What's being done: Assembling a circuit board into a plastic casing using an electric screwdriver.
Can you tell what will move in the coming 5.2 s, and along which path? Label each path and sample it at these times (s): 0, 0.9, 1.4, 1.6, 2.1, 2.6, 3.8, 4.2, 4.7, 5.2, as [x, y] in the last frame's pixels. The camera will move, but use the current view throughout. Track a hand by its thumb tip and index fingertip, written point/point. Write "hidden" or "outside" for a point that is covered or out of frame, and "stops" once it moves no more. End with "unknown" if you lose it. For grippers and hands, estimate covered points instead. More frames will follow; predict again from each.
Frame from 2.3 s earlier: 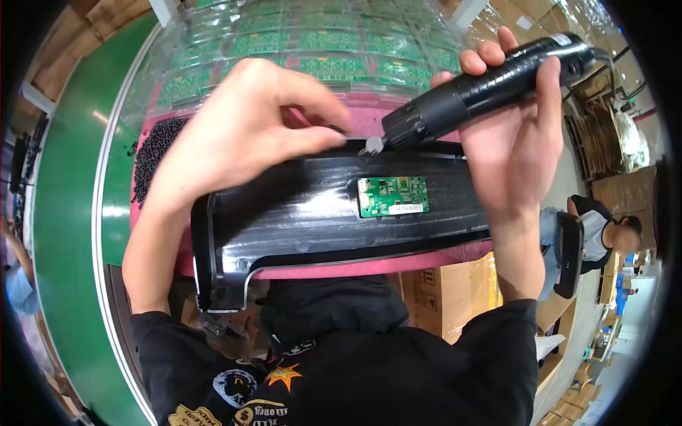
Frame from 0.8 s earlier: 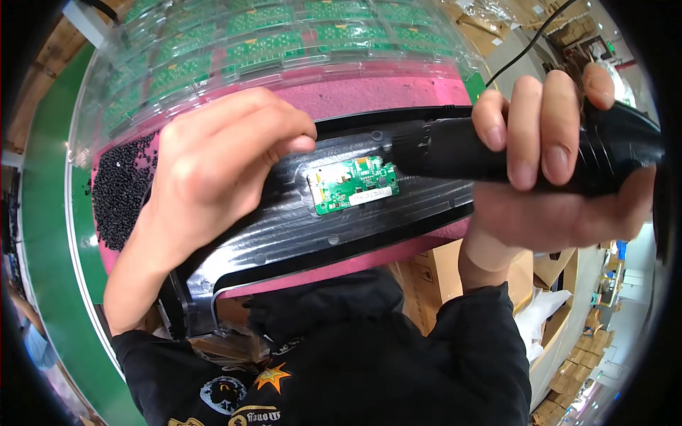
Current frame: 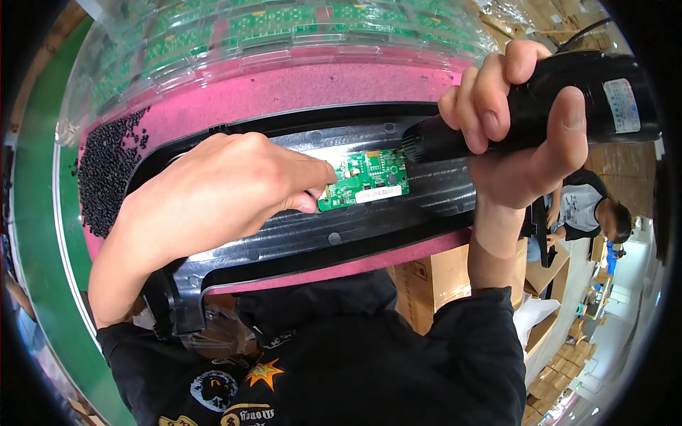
black electric screwdriver: [527, 115] [510, 188] [498, 185] [494, 147] [491, 125] [471, 84] [491, 182] [489, 176] [492, 177] [509, 184]
left hand: [297, 202]/[296, 189] [326, 162]/[326, 149] [316, 170]/[318, 156] [307, 156]/[303, 144] [318, 133]/[289, 141] [293, 170]/[292, 156] [321, 198]/[313, 176] [320, 136]/[279, 143] [312, 156]/[308, 137] [322, 195]/[313, 168]

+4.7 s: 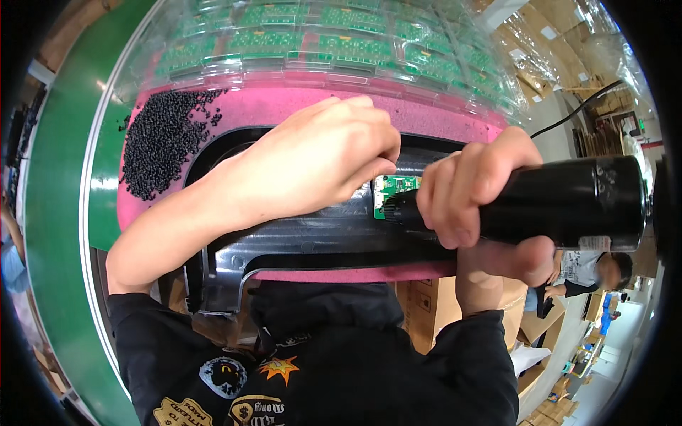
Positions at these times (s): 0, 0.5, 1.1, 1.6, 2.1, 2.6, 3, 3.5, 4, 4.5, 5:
black electric screwdriver: [517, 204] [531, 211] [555, 204] [551, 199] [540, 162] [484, 127] stops
black plastic casing with green circuit board: [357, 208] [357, 208] [357, 208] [357, 208] [373, 203] [382, 203] [168, 66] [40, 192] [40, 203] stops
black plastic casing: hidden hidden [536, 295] [536, 295] [536, 295] [536, 295] [494, 305] [503, 306] [564, 251] [377, 221] [376, 224]
left hand: [381, 169]/[383, 153] [384, 202]/[384, 178] [373, 120]/[371, 88] [373, 127]/[378, 95] [332, 145]/[341, 113] [252, 139]/[264, 119] [49, 245]/[29, 218] [37, 250]/[37, 244] [34, 186]/[30, 171] [319, 171]/[308, 138] [305, 164]/[291, 143]
right hand: [557, 282]/[482, 176] [611, 287]/[600, 206] [605, 221]/[557, 168] [587, 220]/[544, 168] [579, 132]/[546, 122] [620, 237]/[604, 252] [522, 267]/[532, 274] [496, 291]/[495, 298] [532, 281]/[532, 290] [467, 261]/[481, 247] outside

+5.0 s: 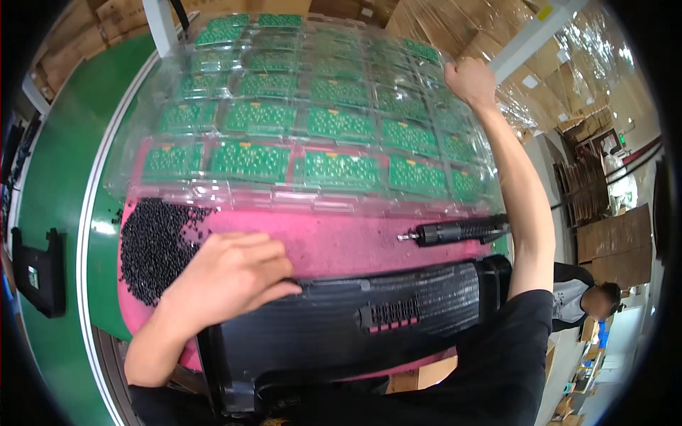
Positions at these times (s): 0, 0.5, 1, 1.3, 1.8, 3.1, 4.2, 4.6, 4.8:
black electric screwdriver: [462, 230] [462, 230] [462, 230] [462, 230] [462, 230] [462, 230] [475, 197] [485, 185] [497, 220]
black plastic casing: [357, 325] [342, 338] [358, 317] stops
green circuit board: [422, 50] [415, 57] [425, 129] [432, 275] [428, 291] [391, 312] [391, 316] [397, 329] [397, 329]
left hand: [293, 292]/[279, 274] [285, 300]/[273, 286] [302, 307]/[299, 216] [382, 318]/[396, 266] [378, 307]/[405, 250] [349, 329]/[361, 291] [348, 335]/[367, 287] [373, 301]/[381, 270] [382, 301]/[387, 275]
right hand: [450, 64]/[460, 72] [424, 56]/[417, 39] [419, 124]/[399, 113] [426, 288]/[457, 212] [440, 305]/[465, 262] [416, 322]/[423, 287] [523, 200]/[562, 190] [517, 197]/[498, 168] [557, 236]/[536, 187]

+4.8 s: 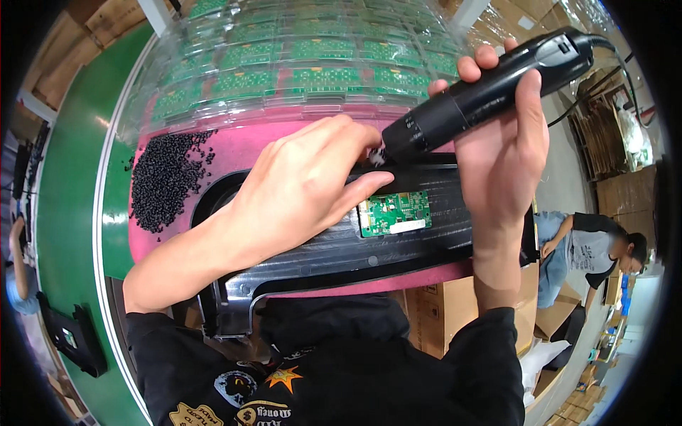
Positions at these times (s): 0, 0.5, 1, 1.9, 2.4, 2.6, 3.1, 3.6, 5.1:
black electric screwdriver: [485, 96] [506, 161] [513, 196] [519, 167] [509, 156] [506, 155] [505, 159] [500, 163] [514, 162]
left hand: [376, 180]/[373, 142] [376, 202]/[386, 179] [376, 188]/[385, 176] [362, 209]/[365, 192] [363, 237]/[355, 216] [358, 242]/[352, 224] [355, 238]/[350, 220] [357, 237]/[351, 219] [363, 239]/[355, 216]
right hand: [540, 79]/[500, 38] [584, 150]/[544, 92] [610, 211]/[584, 152] [588, 181]/[536, 105] [559, 154]/[505, 97] [553, 148]/[499, 93] [563, 160]/[505, 93] [565, 175]/[504, 99] [567, 155]/[515, 100]

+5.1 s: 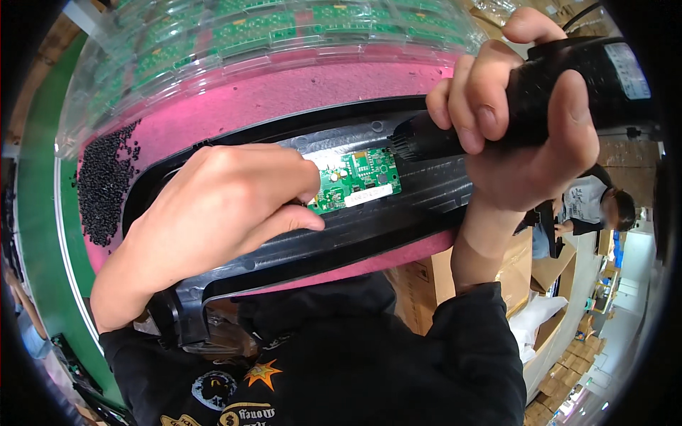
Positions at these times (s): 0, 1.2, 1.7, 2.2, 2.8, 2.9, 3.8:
black electric screwdriver: [522, 106] [489, 147] [475, 103] [451, 101] [457, 107] [459, 126] [407, 45]
left hand: [310, 223]/[295, 194] [317, 207]/[303, 185] [305, 183]/[292, 162] [301, 173]/[288, 140] [286, 158]/[290, 139] [287, 169]/[292, 156] [277, 137]/[273, 124]
right hand: [602, 106]/[512, 11] [618, 127]/[573, 78] [556, 81]/[528, 55] [536, 81]/[487, 52] [562, 101]/[520, 50] [575, 116]/[530, 50] [317, 49]/outside

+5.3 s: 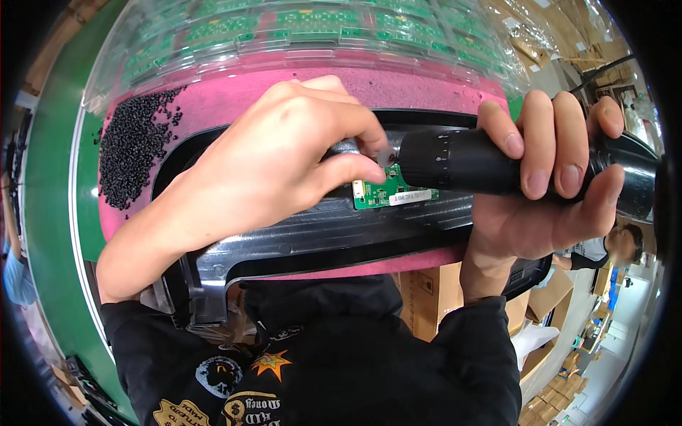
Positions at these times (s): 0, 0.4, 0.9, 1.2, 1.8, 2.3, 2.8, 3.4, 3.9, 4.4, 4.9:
black electric screwdriver: [522, 168] [518, 173] [526, 192] [523, 177] [541, 206] [560, 201] [554, 166] [505, 82] [484, 86] [463, 91] [463, 91]
black plastic casing: [346, 198] [346, 198] [346, 198] [346, 198] [346, 198] [346, 198] [346, 198] [358, 192] [304, 108] [15, 231] [37, 241]
green circuit board: [394, 185] [394, 185] [394, 185] [394, 185] [394, 185] [394, 185] [394, 185] [394, 185] [264, 125] [65, 217] [31, 249]
left hand: [360, 170]/[360, 149] [365, 124]/[350, 113] [352, 135]/[352, 120] [348, 153]/[350, 133] [371, 188]/[375, 164] [374, 191]/[396, 147] [386, 160]/[359, 92] [230, 152]/[220, 127] [76, 237]/[66, 237] [34, 298]/[31, 272] [32, 264]/[34, 258]
right hand: [623, 192]/[614, 125] [558, 190]/[534, 91] [446, 264]/[480, 144] [439, 240]/[451, 100] unknown

